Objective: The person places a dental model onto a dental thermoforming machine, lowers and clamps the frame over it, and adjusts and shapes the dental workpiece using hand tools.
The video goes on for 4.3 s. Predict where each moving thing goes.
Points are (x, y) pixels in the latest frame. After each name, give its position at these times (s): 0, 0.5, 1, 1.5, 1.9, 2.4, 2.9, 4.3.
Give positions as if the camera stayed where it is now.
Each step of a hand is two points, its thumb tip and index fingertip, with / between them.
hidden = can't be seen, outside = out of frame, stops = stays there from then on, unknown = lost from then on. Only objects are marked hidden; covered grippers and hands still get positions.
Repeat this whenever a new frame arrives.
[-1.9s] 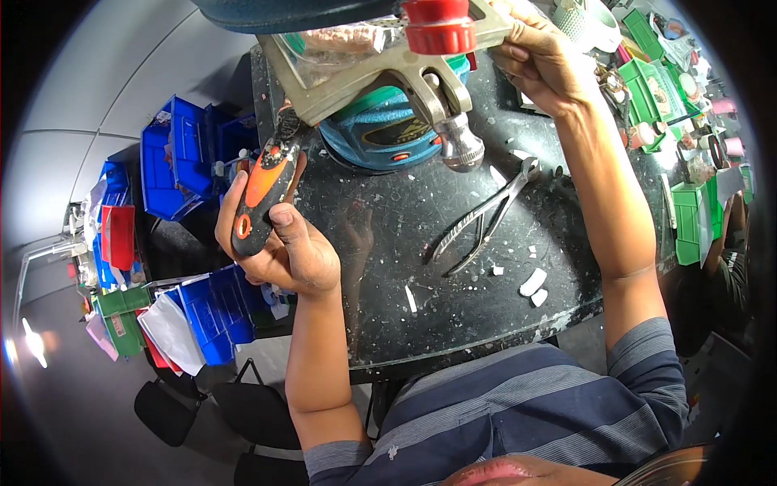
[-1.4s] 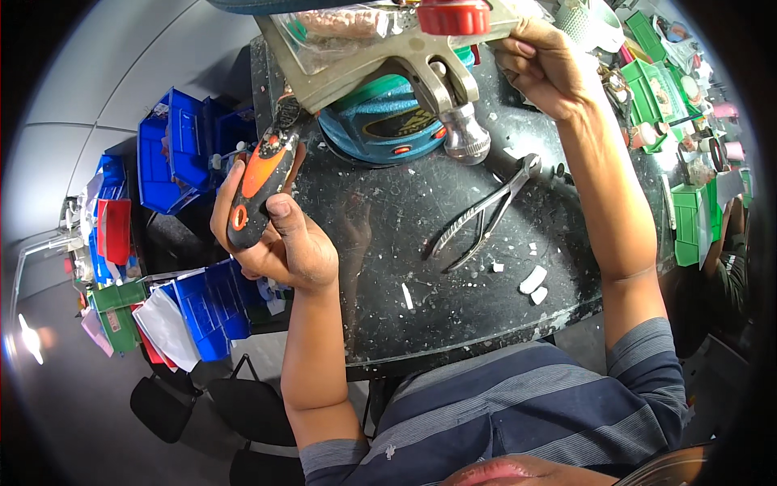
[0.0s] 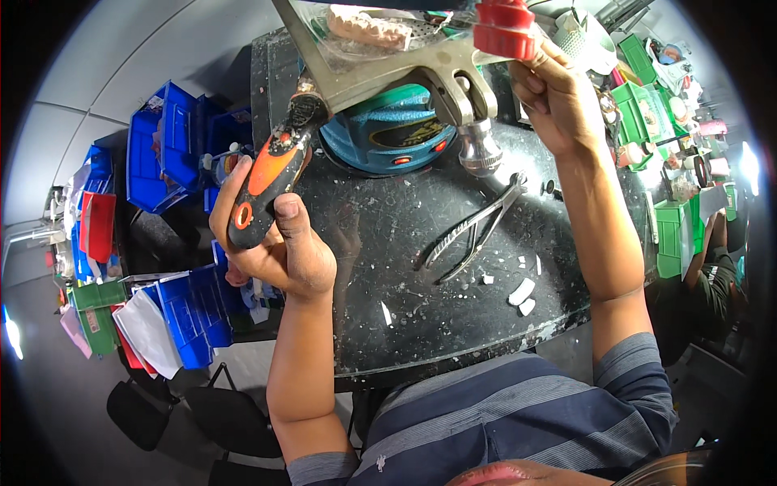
right hand: (527, 41)/(510, 38) (514, 45)/(513, 52) (522, 39)/(520, 49) (521, 38)/(515, 44) (522, 40)/(522, 47) (524, 45)/(525, 56) (519, 44)/(521, 51) (528, 32)/(505, 26)

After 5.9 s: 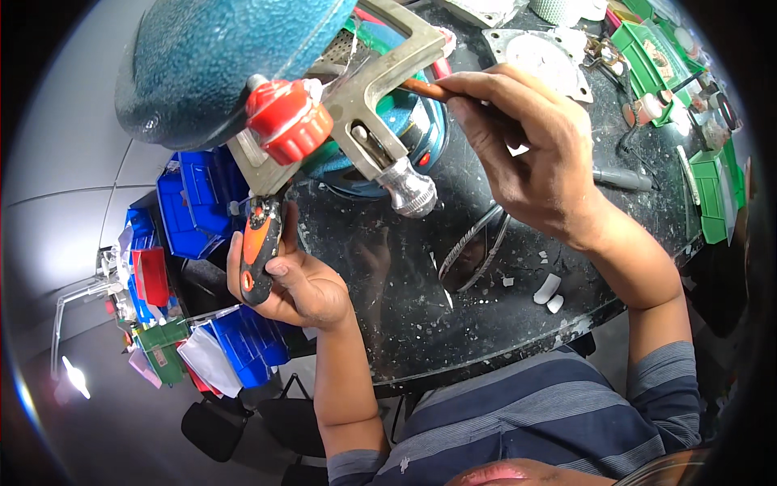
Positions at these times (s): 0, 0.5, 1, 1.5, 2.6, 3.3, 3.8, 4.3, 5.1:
wooden-handled knife: (427, 90) (416, 96) (413, 100) (406, 106) (401, 107) hidden hidden hidden hidden
metal clamp frame with orange-black handle: (334, 115) (341, 111) (342, 110) (336, 108) (325, 114) (326, 104) (316, 106) (310, 106) (317, 97)
left hand: (263, 256)/(230, 228) (268, 257)/(234, 226) (270, 252)/(233, 227) (264, 258)/(235, 226) (269, 249)/(232, 222) (270, 238)/(230, 219) (279, 222)/(238, 203) stops
right hand: (462, 104)/(449, 82) (453, 108)/(439, 89) (454, 113)/(440, 91) (440, 124)/(432, 102) (430, 132)/(427, 102) (420, 129)/(421, 109) (453, 119)/(435, 88) (456, 82)/(443, 60) (468, 84)/(440, 62)

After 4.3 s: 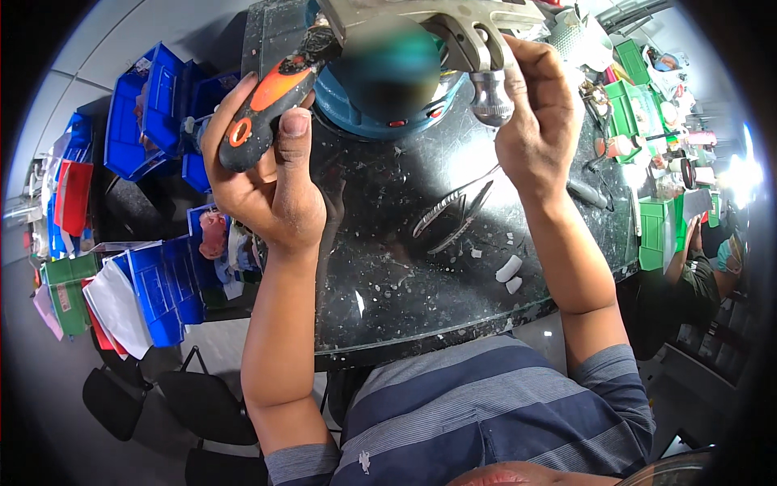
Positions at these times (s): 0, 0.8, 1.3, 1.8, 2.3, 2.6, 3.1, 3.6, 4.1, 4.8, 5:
left hand: (299, 104)/(248, 74) (300, 103)/(248, 76) (299, 103)/(248, 75) (295, 106)/(244, 77) (290, 109)/(243, 78) stops
right hand: (508, 58)/(501, 39) (509, 66)/(502, 38) (507, 60)/(503, 37) (510, 41)/(498, 43) (493, 64)/(500, 49) (496, 51)/(490, 50) (491, 66)/(502, 52) (487, 58)/(494, 52) (484, 65)/(497, 55) (470, 70)/(489, 57) (476, 59)/(479, 54)

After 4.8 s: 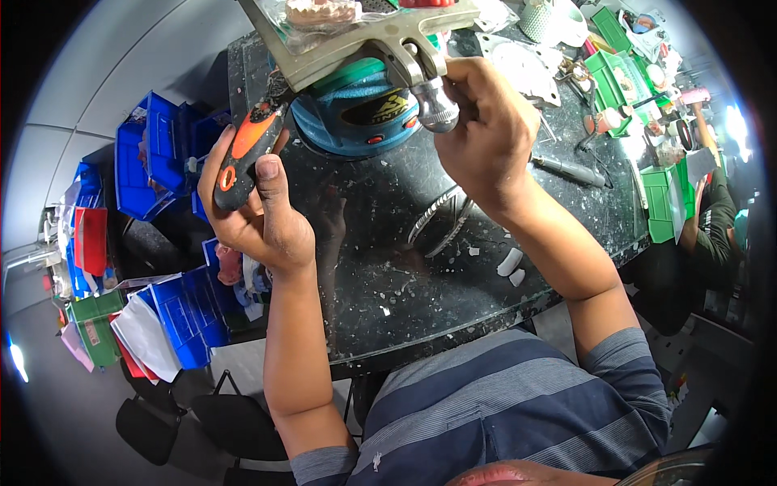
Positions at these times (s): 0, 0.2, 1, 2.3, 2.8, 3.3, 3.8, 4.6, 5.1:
wooden-handled knife: hidden hidden (457, 70) outside (500, 25) (473, 210) (420, 197) (369, 154) (365, 155)
metal clamp frame with orange-black handle: (352, 41) (354, 40) (357, 41) (353, 43) (370, 68) (373, 112) (367, 93) (374, 118) (375, 121)
left hand: (268, 150)/(225, 127) (267, 151)/(226, 128) (261, 154)/(227, 129) (275, 140)/(239, 120) (273, 164)/(237, 137) (274, 159)/(268, 139) (271, 153)/(279, 147) (252, 157)/(263, 154) (253, 159)/(262, 153)
right hand: (427, 78)/(441, 62) (433, 66)/(436, 60) (486, 87)/(481, 81) outside (558, 46)/(572, 33) (502, 240)/(522, 228) (440, 224)/(438, 237) (366, 160)/(353, 188) (364, 163)/(341, 193)

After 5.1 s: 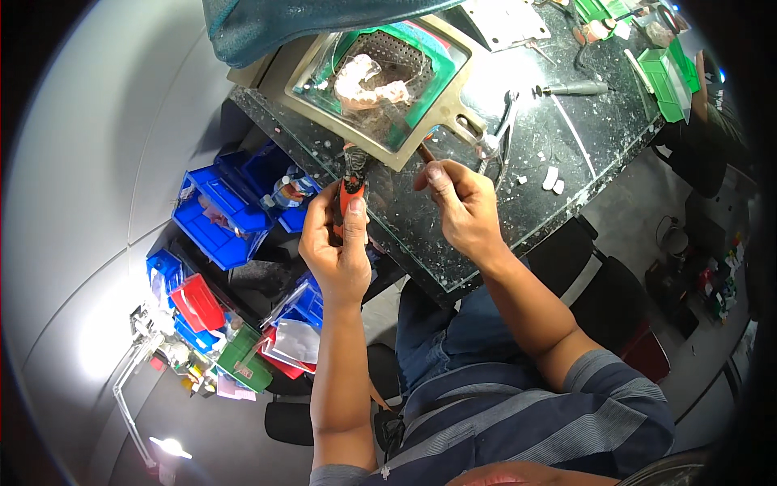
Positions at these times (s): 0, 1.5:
left hand: (353, 196)/(350, 183) (333, 193)/(334, 176)

